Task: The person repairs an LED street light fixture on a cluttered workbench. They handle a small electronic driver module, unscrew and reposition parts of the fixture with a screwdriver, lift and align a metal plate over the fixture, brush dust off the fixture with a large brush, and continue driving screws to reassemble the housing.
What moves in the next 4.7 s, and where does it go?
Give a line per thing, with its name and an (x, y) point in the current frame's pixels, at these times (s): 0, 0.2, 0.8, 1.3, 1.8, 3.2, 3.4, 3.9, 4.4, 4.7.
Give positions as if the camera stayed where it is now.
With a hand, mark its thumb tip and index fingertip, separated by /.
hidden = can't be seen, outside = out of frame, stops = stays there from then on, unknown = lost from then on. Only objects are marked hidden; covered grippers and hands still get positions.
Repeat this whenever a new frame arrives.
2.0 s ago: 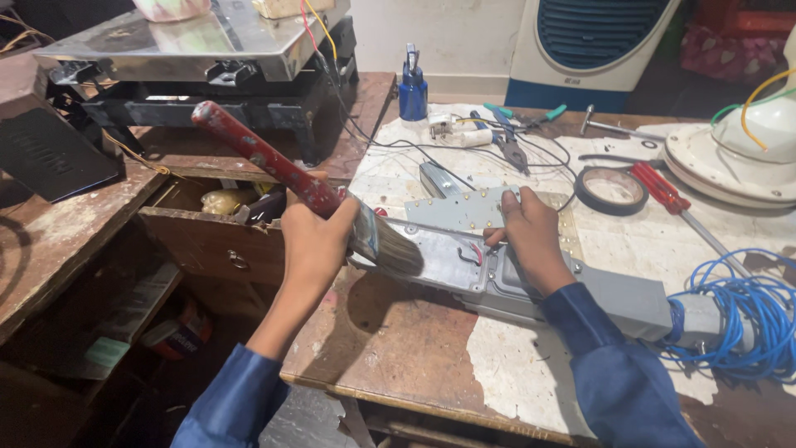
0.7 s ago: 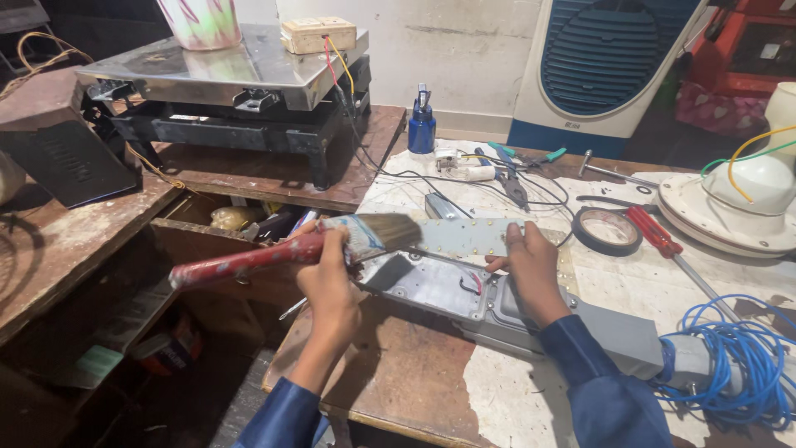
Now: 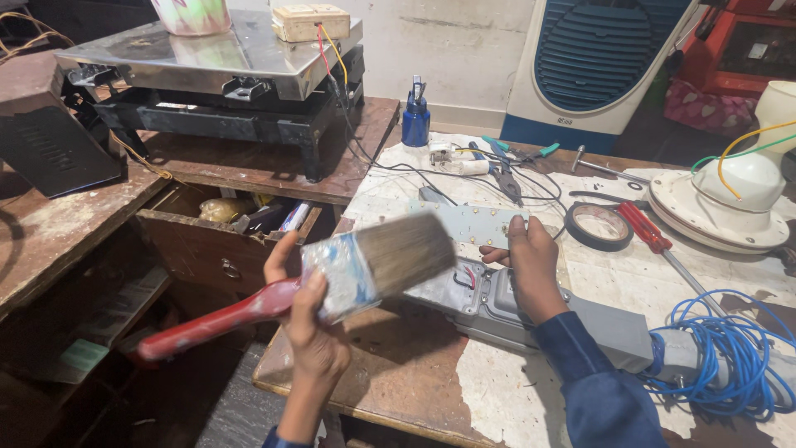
large paintbrush with red handle: (311, 289) (307, 305) (375, 333) (370, 338) stops
white LED plate: (475, 225) (468, 217) (478, 201) (449, 229) (435, 254) (460, 257) (438, 258) (459, 260) (361, 253) (356, 252)
left hand: (322, 276)/(290, 236) (326, 295)/(302, 268) (375, 318)/(332, 318) (381, 282)/(350, 248) (400, 275)/(375, 241) (396, 268)/(370, 249) (385, 259)/(361, 241) (461, 295)/(462, 215) (377, 277)/(402, 205) (372, 280)/(406, 215)
right hand: (517, 216)/(503, 228) (527, 214)/(507, 228) (530, 216)/(519, 215) (506, 224)/(493, 224) (501, 224)/(485, 231) (576, 208)/(490, 216) (500, 229)/(476, 220) (488, 239)/(473, 228) (447, 271)/(463, 263) (444, 284)/(470, 273)

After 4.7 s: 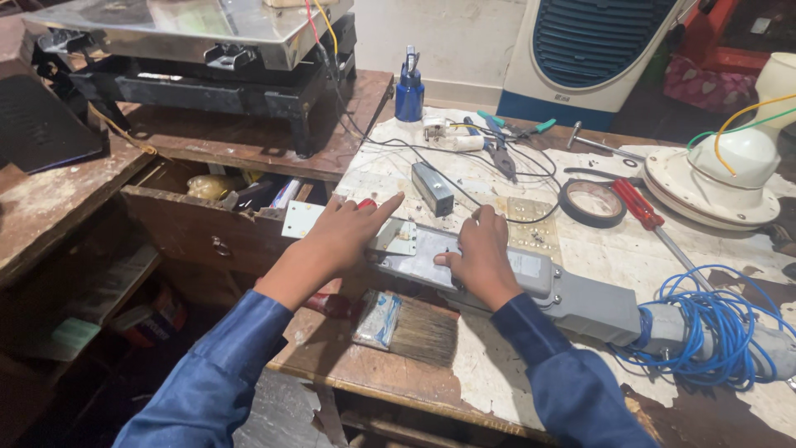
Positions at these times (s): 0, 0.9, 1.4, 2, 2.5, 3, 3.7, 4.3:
white LED plate: (348, 229) (379, 232) (409, 247) (417, 253) (413, 247) (398, 243) stops
grey street light fixture with blue cable: (520, 274) (520, 274) (520, 274) (520, 274) (520, 274) (520, 274) (520, 274) (497, 288)
left hand: (364, 256)/(399, 191) (380, 244)/(423, 202) (399, 252)/(451, 203) (415, 270)/(460, 200) (393, 244)/(401, 193) (336, 248)/(314, 205) (336, 249)/(315, 211) (337, 250)/(319, 222)
right hand: (436, 261)/(462, 250) (454, 253)/(463, 253) (456, 250)/(462, 251) (454, 251)/(457, 249) (467, 217)/(461, 224) (437, 277)/(452, 244) (441, 273)/(454, 242) (444, 274)/(455, 242)

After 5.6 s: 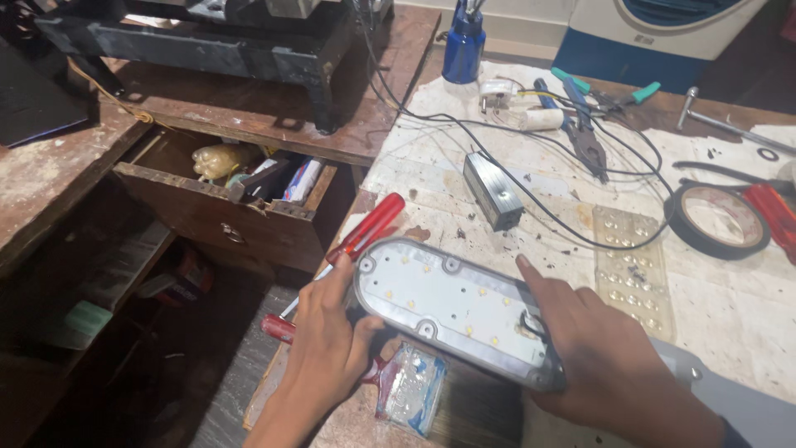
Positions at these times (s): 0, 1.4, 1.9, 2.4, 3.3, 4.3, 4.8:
white LED plate: (450, 305) (479, 349) stops
red-handled screwdriver: (348, 248) hidden (274, 299) (275, 301) (272, 286) (388, 149) (410, 210)
left hand: (381, 317)/(346, 260) (321, 299)/(316, 239) (342, 315)/(361, 249) (370, 304)/(371, 251) (344, 294)/(360, 240) (417, 181)/(313, 102) (456, 243)/(328, 174)
right hand: (525, 385)/(525, 261) (627, 285)/(627, 281) (630, 286)/(639, 276) (651, 259)/(659, 261) (655, 268)/(661, 267) (598, 230)/(604, 236) (539, 277)/(540, 265)

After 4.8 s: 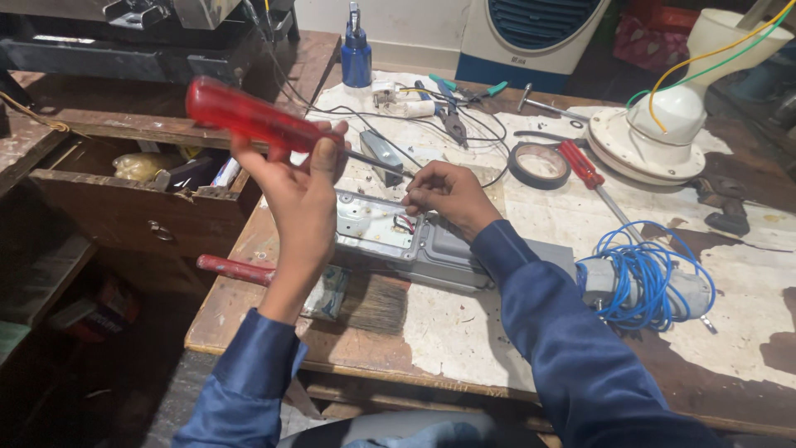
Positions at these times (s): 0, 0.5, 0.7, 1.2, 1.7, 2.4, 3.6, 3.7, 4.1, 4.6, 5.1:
red-handled screwdriver: (305, 137) (298, 164) (295, 164) (294, 165) (296, 167) (309, 164) (342, 166) (342, 165) (349, 167) (358, 170) (372, 156)
small screw: (414, 177) (425, 176) (423, 181) (423, 183) (423, 181) (418, 201) (407, 228) (408, 228) hidden hidden hidden
left hand: (331, 142)/(244, 110) (323, 164)/(243, 137) (320, 165)/(246, 139) (320, 165)/(242, 140) (318, 169)/(235, 146) (348, 179)/(232, 120) (379, 185)/(267, 117) (379, 185)/(267, 117) (381, 189)/(274, 117) (392, 192)/(291, 118) (394, 180)/(306, 88)
right hand: (409, 193)/(409, 186) (426, 179)/(425, 173) (426, 182)/(422, 180) (429, 180)/(421, 180) (428, 180)/(421, 179) (412, 198)/(410, 194) (408, 228)/(405, 223) (405, 226)/(403, 221) (396, 198)/(407, 227) (399, 192)/(411, 230) (400, 189)/(408, 221)

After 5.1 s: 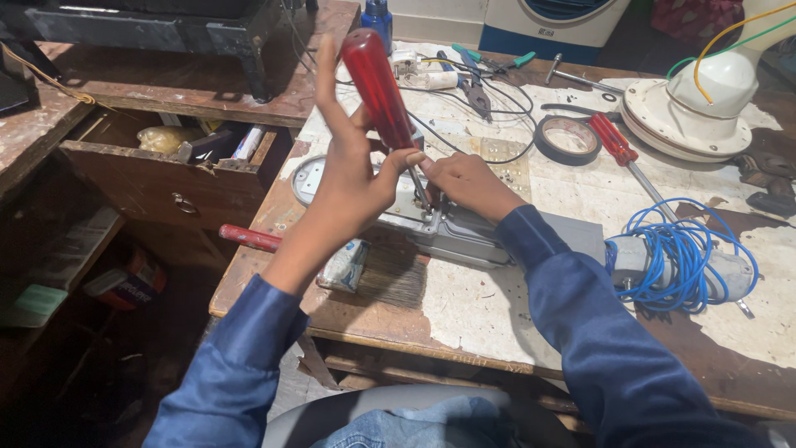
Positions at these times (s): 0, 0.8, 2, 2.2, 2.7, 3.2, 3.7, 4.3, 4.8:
red-handled screwdriver: (393, 124) (436, 111) (453, 112) (449, 104) (456, 24) (455, 104) (434, 137) (440, 131) (442, 106)
left hand: (415, 151)/(326, 51) (477, 59)/outside (489, 22)/outside (462, 18)/outside (482, 18)/outside outside outside outside outside
right hand: (420, 162)/(427, 196) (427, 190)/(428, 171) (432, 179)/(433, 155) (435, 174)/(422, 157) (433, 184)/(432, 165) (430, 190)/(430, 154) (499, 134)/(485, 155) (470, 165)/(469, 183) (473, 156)/(469, 177)

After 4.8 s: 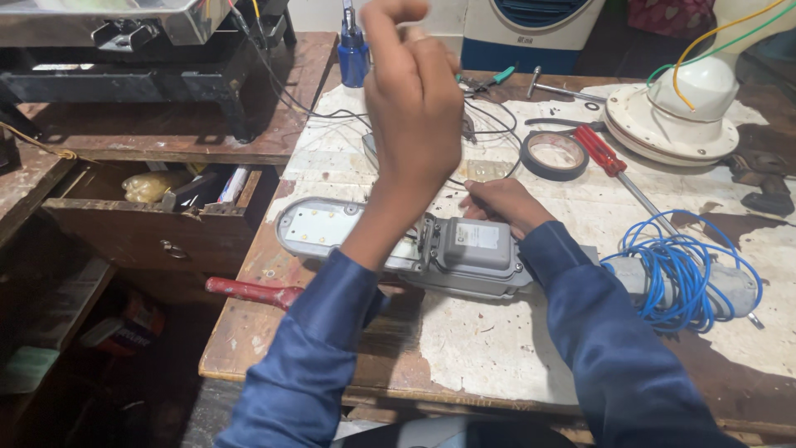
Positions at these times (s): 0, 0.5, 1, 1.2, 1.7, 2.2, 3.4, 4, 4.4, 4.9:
red-handled screwdriver: (423, 149) (437, 158) (437, 160) (442, 151) (419, 83) (404, 73) (446, 86) (448, 165) (360, 59) (376, 87)
left hand: (422, 33)/(425, 16) (492, 34)/(490, 14) (494, 34)/(488, 34) (488, 39)/(489, 37) (437, 40)/(437, 63) (424, 37)/(424, 57) (459, 53)/(451, 61) (521, 68)/(492, 86) (380, 27)/(382, 39) (394, 38)/(361, 48)
right hand: (463, 183)/(461, 203) (513, 198)/(515, 195) (467, 183)/(466, 167) (442, 203)/(430, 181) (412, 207)/(401, 189) (397, 201)/(391, 186) (425, 127)/(426, 117) (459, 191)/(448, 188) (437, 198)/(435, 193) (438, 199)/(431, 190)

